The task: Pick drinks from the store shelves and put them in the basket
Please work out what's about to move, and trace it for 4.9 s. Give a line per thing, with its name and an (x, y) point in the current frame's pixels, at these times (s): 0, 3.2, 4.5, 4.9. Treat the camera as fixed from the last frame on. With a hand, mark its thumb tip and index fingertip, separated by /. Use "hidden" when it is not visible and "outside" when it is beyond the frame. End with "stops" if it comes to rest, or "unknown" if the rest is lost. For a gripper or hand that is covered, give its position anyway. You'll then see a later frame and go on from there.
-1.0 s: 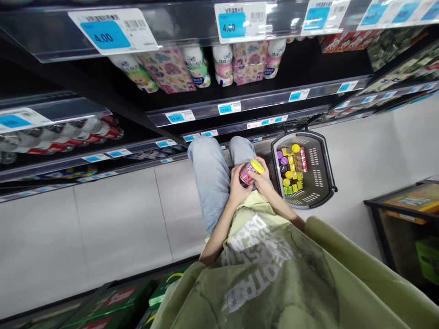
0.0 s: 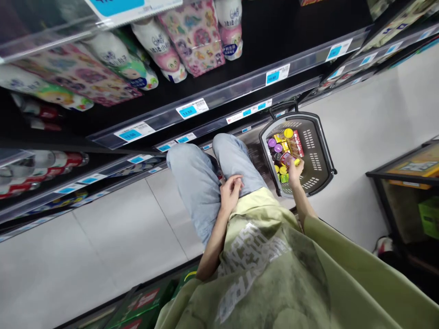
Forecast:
dark red can with yellow lid: (289, 161) (271, 159) stops
red and pink can with yellow lid: hidden outside (228, 162) (230, 162)
right hand: (289, 158)/(293, 157) outside unknown

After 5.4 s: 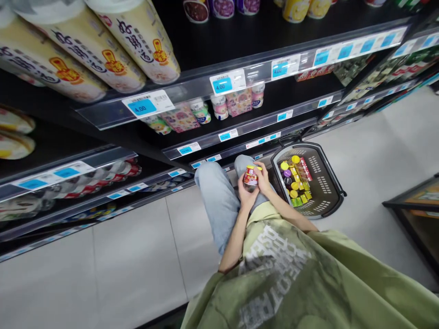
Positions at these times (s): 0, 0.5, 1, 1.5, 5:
red and pink can with yellow lid: (251, 176) (252, 175) (252, 179) (254, 178) (244, 190)
left hand: (262, 184)/(246, 173) (259, 182)/(245, 175) (251, 185)/(247, 179) (248, 183)/(249, 179) (253, 192)/(238, 183)

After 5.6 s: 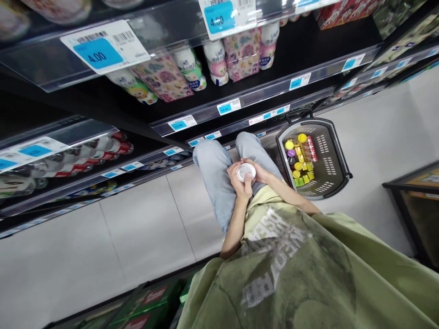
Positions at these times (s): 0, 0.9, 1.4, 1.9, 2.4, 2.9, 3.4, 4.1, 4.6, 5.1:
red and pink can with yellow lid: (246, 172) (244, 172) (243, 173) (244, 172) (247, 169) (247, 163) (249, 162) (254, 164) (307, 169) (305, 174)
left hand: (248, 175)/(240, 164) (240, 174)/(239, 165) (241, 176)/(238, 165) (239, 176)/(236, 165) (237, 173)/(238, 164) (233, 166)/(240, 160) (249, 169)/(240, 159) (256, 172)/(249, 162) (262, 166)/(261, 163) (260, 163)/(258, 162)

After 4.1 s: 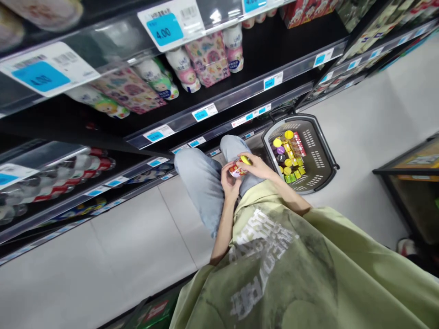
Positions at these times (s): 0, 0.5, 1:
red and pink can with yellow lid: (239, 167) (295, 166) (295, 171)
left hand: (241, 175)/(234, 166) (247, 168)/(247, 165) (245, 165)/(244, 164)
right hand: (235, 164)/(236, 159) (294, 163)/(299, 162) (292, 171)/(296, 167)

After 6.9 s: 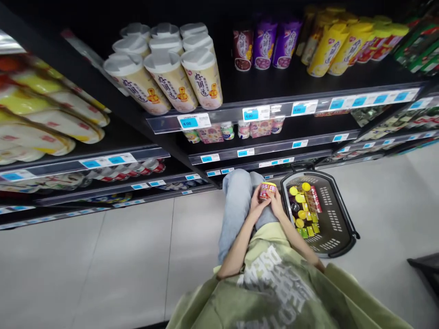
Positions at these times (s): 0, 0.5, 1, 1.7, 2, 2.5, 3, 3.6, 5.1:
left hand: (270, 199)/(262, 183) (270, 198)/(262, 183) (272, 203)/(261, 184) (272, 201)/(263, 188) (274, 202)/(262, 187) (272, 201)/(261, 187) (269, 200)/(261, 187) (275, 207)/(266, 189) (270, 199)/(264, 187)
right hand: (266, 190)/(266, 187) (266, 190)/(268, 189) (268, 191)/(267, 188) (268, 191)/(268, 188) (268, 190)/(269, 187) (259, 199)/(268, 186) (259, 198)/(268, 186) (272, 194)/(270, 191) (264, 197)/(271, 185)

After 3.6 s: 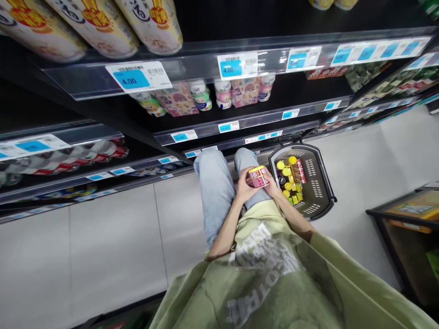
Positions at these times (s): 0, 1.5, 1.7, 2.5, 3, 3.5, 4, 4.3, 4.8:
left hand: (264, 185)/(253, 169) (258, 178)/(251, 166) (256, 177)/(251, 167) (259, 177)/(249, 166) (259, 177)/(249, 166) (257, 176)/(249, 166) stops
right hand: (260, 174)/(257, 170) (252, 177)/(259, 163) stops

